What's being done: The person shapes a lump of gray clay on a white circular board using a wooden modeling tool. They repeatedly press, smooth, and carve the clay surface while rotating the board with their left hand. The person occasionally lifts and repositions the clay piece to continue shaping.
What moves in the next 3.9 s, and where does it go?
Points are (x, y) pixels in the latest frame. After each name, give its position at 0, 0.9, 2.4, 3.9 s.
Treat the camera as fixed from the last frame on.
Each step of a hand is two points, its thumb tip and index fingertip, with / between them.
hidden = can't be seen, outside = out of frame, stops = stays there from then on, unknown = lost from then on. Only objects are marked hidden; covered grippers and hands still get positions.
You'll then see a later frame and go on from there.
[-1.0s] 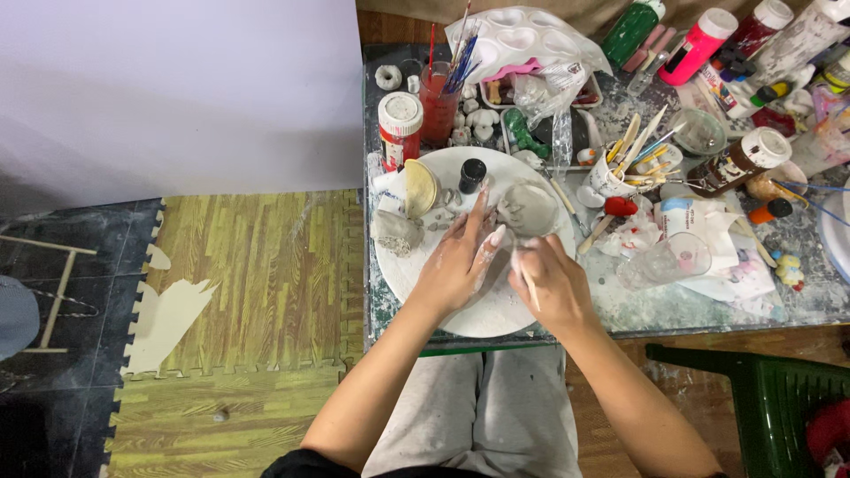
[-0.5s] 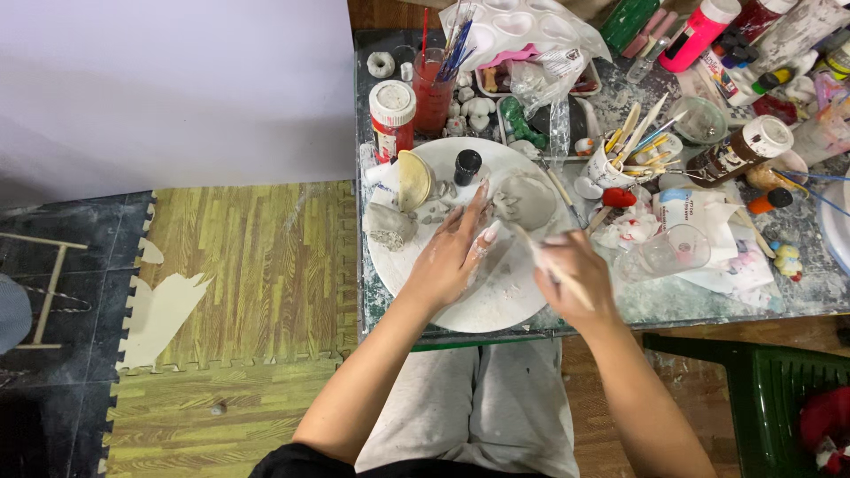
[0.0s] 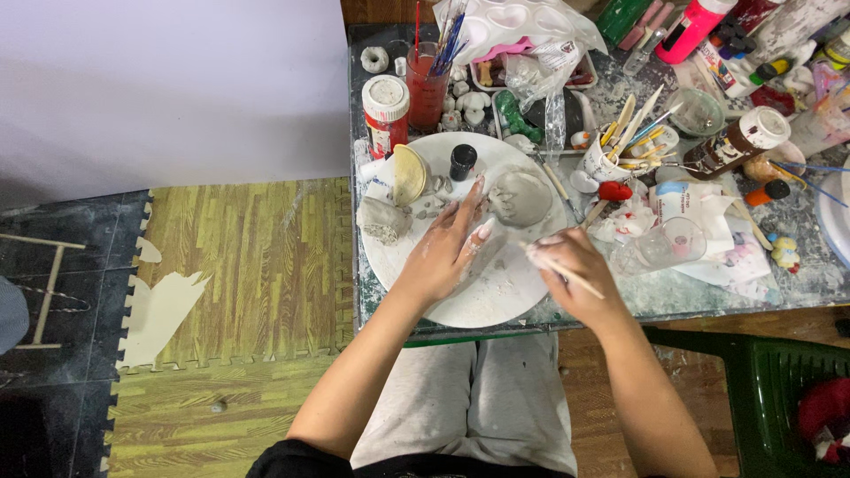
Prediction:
wooden modeling tool: (562, 270) (594, 250) (531, 211) (529, 210)
flat round gray clay piece: (519, 197) (519, 197) (487, 275) (484, 276)
left hand: (487, 229)/(478, 176) (483, 227)/(477, 174) (471, 270)/(460, 211) (453, 250)/(427, 197)
right hand: (538, 261)/(541, 257) (581, 256)/(591, 243) (519, 215)/(521, 221) (519, 213)/(516, 209)

